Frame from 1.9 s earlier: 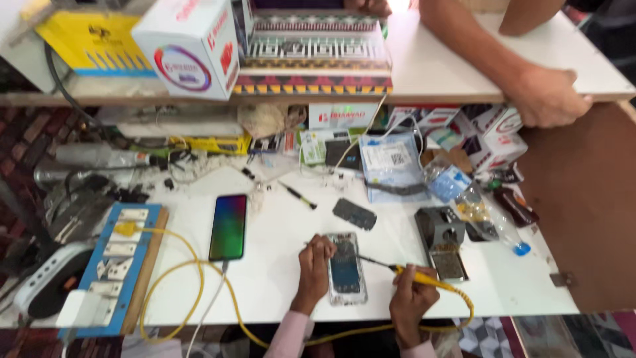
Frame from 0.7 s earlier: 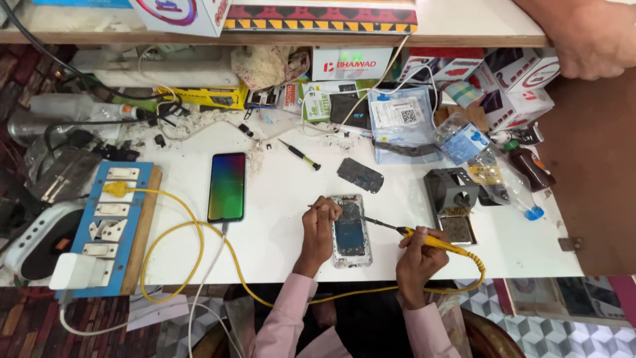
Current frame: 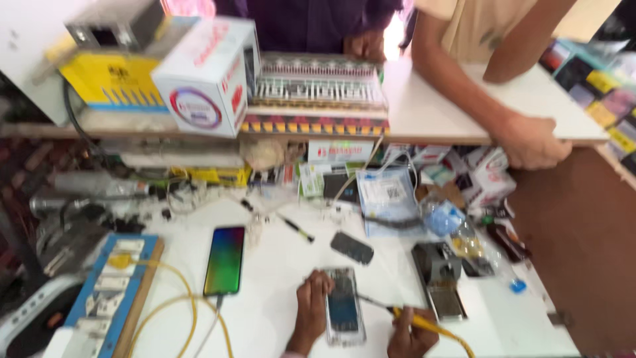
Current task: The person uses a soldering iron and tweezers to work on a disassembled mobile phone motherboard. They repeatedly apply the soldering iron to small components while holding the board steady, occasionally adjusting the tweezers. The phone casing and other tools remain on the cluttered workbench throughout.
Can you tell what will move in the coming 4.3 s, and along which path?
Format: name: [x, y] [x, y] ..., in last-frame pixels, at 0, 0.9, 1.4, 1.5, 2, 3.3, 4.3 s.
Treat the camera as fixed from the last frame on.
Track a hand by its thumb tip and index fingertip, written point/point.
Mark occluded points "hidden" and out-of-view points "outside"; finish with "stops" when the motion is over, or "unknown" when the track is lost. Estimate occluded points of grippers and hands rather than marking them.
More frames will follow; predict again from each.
yellow soldering iron: [407, 316] [405, 306] [406, 308] [406, 310] [406, 310] [406, 311] [377, 337]
right hand: [408, 304]/[405, 306] [407, 298]/[404, 303] [406, 299]/[403, 304] [408, 300]/[405, 305] [408, 302]/[406, 308] [409, 300]/[405, 304] [375, 326]/[377, 329]

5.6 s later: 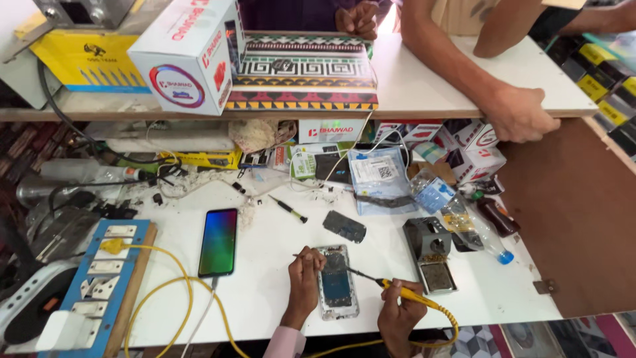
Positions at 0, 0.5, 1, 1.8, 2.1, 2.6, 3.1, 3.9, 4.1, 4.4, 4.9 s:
yellow soldering iron: [396, 288] [397, 289] [397, 284] [379, 304] [390, 299] [396, 296] [399, 290] [397, 294] stops
right hand: [396, 280]/[396, 284] [398, 280]/[397, 287] [401, 279]/[397, 281] [378, 299]/[384, 299] [391, 294]/[395, 295] [395, 290]/[398, 291] [399, 285]/[398, 289] [397, 282]/[397, 284] [398, 286]/[398, 290] [399, 288]/[397, 290] [398, 281]/[396, 286]

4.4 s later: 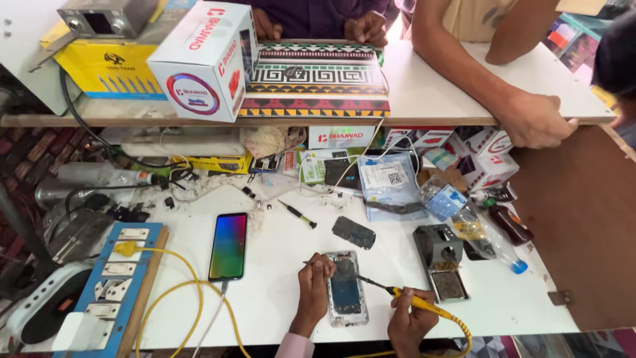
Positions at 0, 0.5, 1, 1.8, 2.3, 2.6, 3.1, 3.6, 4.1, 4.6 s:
yellow soldering iron: [406, 295] [403, 296] [405, 296] [404, 296] [406, 302] [404, 298] [406, 302] [411, 297] [413, 281] [412, 285]
right hand: [408, 292]/[406, 294] [406, 285]/[405, 290] [408, 289]/[408, 293] [407, 292]/[405, 294] [408, 292]/[410, 295] [408, 293]/[413, 296] [408, 290]/[410, 293] [412, 289]/[407, 295] [414, 280]/[405, 286] [417, 276]/[408, 282]

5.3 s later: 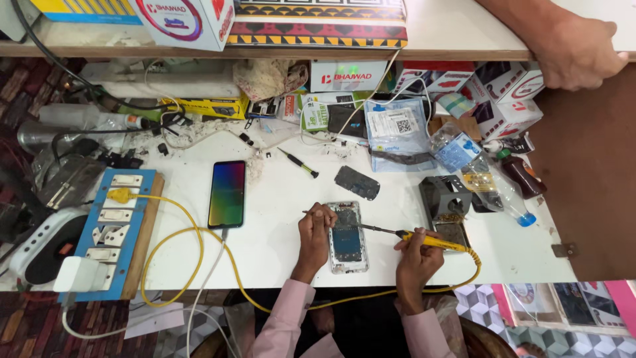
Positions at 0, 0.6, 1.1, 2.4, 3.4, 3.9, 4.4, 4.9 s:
metal tweezers: [312, 213] [312, 218] [309, 208] [313, 224] [311, 194] [307, 201] [305, 213] [306, 216]
disassembled white phone with exposed motherboard: [347, 238] [347, 238] [347, 238] [346, 221] [350, 232] [350, 220] [349, 221] [347, 225]
left hand: [318, 210]/[325, 226] [319, 212]/[325, 228] [306, 200]/[324, 213] [316, 231]/[303, 237] [313, 189]/[323, 199] [306, 193]/[317, 204] [296, 204]/[310, 210] [304, 211]/[315, 220]

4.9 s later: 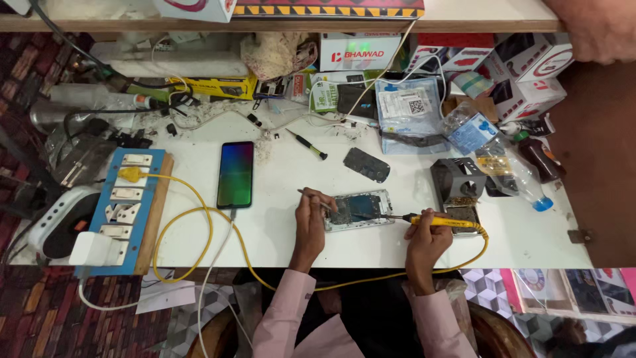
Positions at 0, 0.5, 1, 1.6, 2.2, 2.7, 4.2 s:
metal tweezers: [316, 200] [311, 201] [313, 204] [322, 191] [320, 185] [318, 190] [319, 198]
left hand: [314, 194]/[325, 204] [309, 197]/[320, 205] [314, 195]/[321, 206] [317, 184]/[329, 193] [311, 178]/[324, 186] [310, 181]/[323, 189] [328, 197]/[335, 213]

